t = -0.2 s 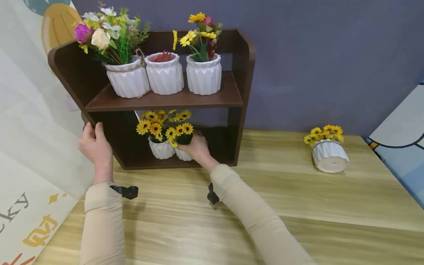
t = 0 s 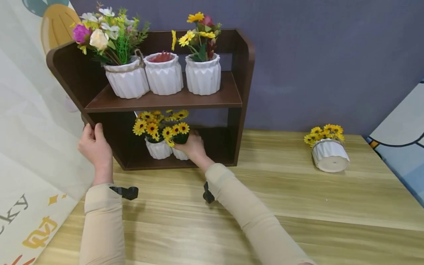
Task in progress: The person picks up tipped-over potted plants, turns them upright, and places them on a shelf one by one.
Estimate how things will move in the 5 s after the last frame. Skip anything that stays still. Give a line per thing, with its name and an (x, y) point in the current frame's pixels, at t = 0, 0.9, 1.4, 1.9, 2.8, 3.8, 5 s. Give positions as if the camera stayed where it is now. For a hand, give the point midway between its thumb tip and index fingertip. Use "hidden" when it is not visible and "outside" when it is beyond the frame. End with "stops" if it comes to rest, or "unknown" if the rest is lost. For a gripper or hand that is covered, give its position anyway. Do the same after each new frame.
right hand: (181, 137) (175, 135) (180, 132) (186, 139) (209, 151) (259, 153) (314, 141)

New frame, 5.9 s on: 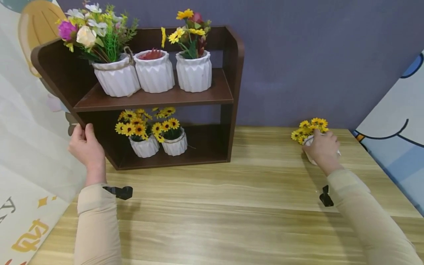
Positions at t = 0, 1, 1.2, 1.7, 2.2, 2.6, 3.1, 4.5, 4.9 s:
white ribbed pot with yellow sunflowers: (315, 141) (320, 147) (325, 150) (340, 157) (341, 161) (340, 161) (327, 161) (241, 164) (221, 160)
right hand: (314, 139) (325, 149) (331, 152) (347, 160) (349, 155) (348, 158) (333, 157) (239, 164) (219, 160)

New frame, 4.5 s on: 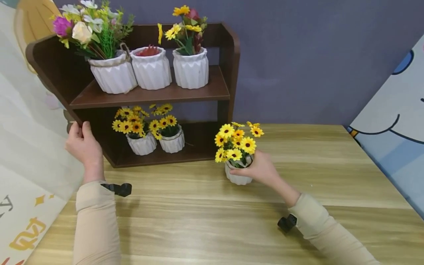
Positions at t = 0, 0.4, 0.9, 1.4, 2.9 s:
white ribbed pot with yellow sunflowers: (238, 160) (218, 156) (203, 146) (199, 138) (199, 132)
right hand: (236, 160) (216, 157) (201, 143) (200, 132) (203, 129)

